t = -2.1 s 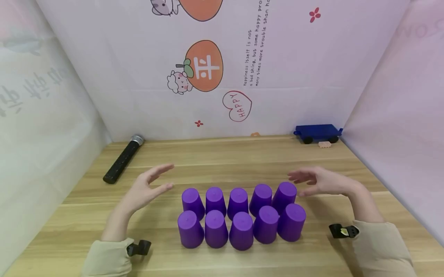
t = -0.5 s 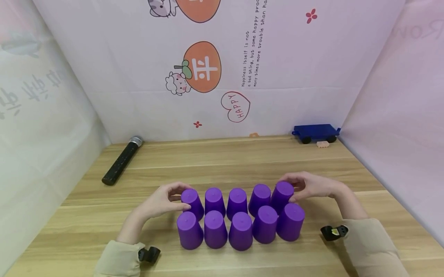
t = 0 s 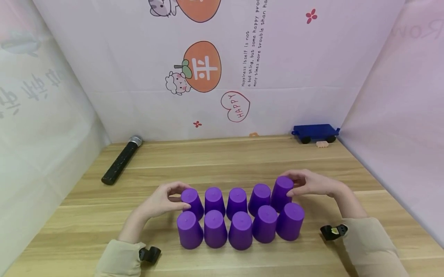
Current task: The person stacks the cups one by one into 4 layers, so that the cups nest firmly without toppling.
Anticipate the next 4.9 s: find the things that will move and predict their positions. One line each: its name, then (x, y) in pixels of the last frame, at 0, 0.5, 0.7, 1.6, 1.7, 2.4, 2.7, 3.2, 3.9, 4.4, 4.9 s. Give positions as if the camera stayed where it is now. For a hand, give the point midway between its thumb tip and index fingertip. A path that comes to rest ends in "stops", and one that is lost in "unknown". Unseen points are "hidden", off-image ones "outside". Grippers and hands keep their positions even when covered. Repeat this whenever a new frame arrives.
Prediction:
purple plastic cup: (282, 192) (278, 170) (269, 168) (246, 166) (244, 168) stops
purple plastic cup: (192, 202) (192, 202) (192, 203) (192, 203) (192, 203) (192, 202) (192, 202) (192, 203) (183, 189) (189, 174) (205, 168)
left hand: (195, 198) (196, 198) (195, 199) (196, 199) (196, 199) (195, 199) (195, 199) (195, 198) (186, 180) (193, 165) (210, 160)
right hand: (288, 187) (284, 164) (275, 161) (249, 161) (248, 161) (246, 164) (252, 159) (273, 167) (279, 186) (271, 193) (266, 193)

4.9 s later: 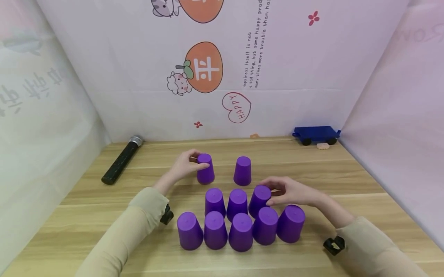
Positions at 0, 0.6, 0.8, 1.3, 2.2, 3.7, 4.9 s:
purple plastic cup: (205, 168) (222, 171) stops
purple plastic cup: (260, 199) (260, 200) (261, 199) (261, 200) (275, 187) (262, 171) (262, 171)
purple plastic cup: (215, 202) (215, 202) (215, 202) (215, 202) (215, 202) (216, 201) (199, 198)
left hand: (210, 161) (227, 164) (229, 164) (229, 164) (201, 184) (217, 197) (202, 190)
right hand: (267, 195) (266, 196) (266, 196) (266, 197) (281, 178) (267, 165) (283, 162)

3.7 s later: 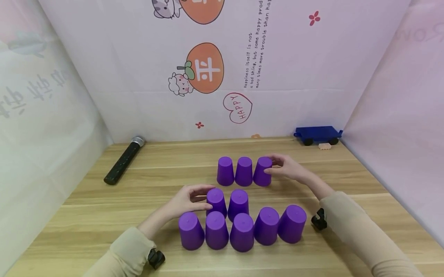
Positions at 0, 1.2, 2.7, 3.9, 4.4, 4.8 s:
purple plastic cup: (216, 202) (200, 198) (196, 176) (207, 173) stops
left hand: (218, 197) (203, 190) (198, 169) (210, 167) (209, 169) (196, 175)
right hand: (268, 165) (284, 162) (313, 215) (300, 219) (299, 219) (301, 216)

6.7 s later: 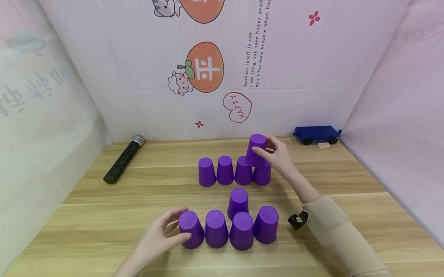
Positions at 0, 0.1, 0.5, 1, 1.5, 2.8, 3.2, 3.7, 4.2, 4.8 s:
purple plastic cup: (191, 229) (191, 229) (191, 230) (189, 229) (177, 203) (210, 150) stops
purple plastic cup: (266, 225) (266, 225) (266, 225) (266, 225) (266, 225) (266, 225) (266, 225) (266, 225) (266, 224) (277, 208)
left hand: (194, 222) (194, 222) (196, 222) (193, 222) (179, 195) (214, 141) (218, 141) (219, 142) (215, 142) (201, 159)
right hand: (260, 143) (260, 143) (261, 143) (270, 143) (278, 162) (275, 216) (271, 217) (270, 218) (271, 217) (284, 199)

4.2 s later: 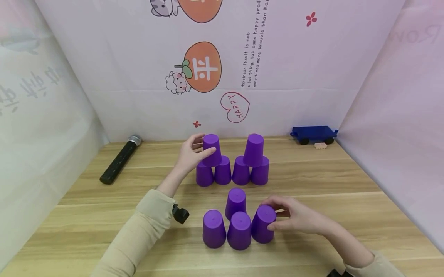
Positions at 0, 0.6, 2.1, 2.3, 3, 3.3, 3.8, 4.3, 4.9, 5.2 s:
purple plastic cup: (264, 224) (275, 208) (251, 122) (238, 124) (233, 145) (233, 148) stops
purple plastic cup: (214, 229) (214, 229) (214, 229) (214, 228) (215, 228) (215, 229) (215, 229) (213, 228) (198, 210) (193, 182)
left hand: (213, 142) (199, 159) (221, 221) (221, 221) (221, 221) (222, 221) (222, 221) (220, 220) (205, 200) (198, 173)
right hand: (269, 217) (282, 199) (260, 112) (244, 113) (236, 136) (236, 140) (236, 140) (237, 133) (264, 153) (271, 188)

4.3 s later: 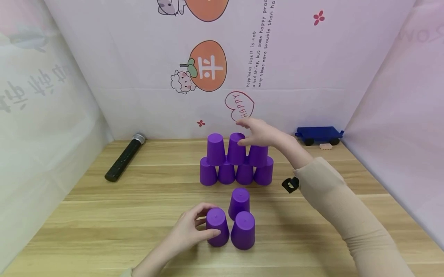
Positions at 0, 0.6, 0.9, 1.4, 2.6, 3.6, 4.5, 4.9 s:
purple plastic cup: (217, 227) (202, 209) (198, 181) (205, 134) (226, 124) stops
purple plastic cup: (243, 230) (243, 230) (243, 230) (243, 230) (243, 231) (245, 232) (286, 186) (287, 151)
left hand: (223, 220) (209, 199) (203, 172) (210, 124) (232, 114) (226, 112) (205, 153) (228, 182)
right hand: (242, 133) (269, 153) (275, 189) (265, 215) (246, 226) (248, 226) (290, 179) (292, 143)

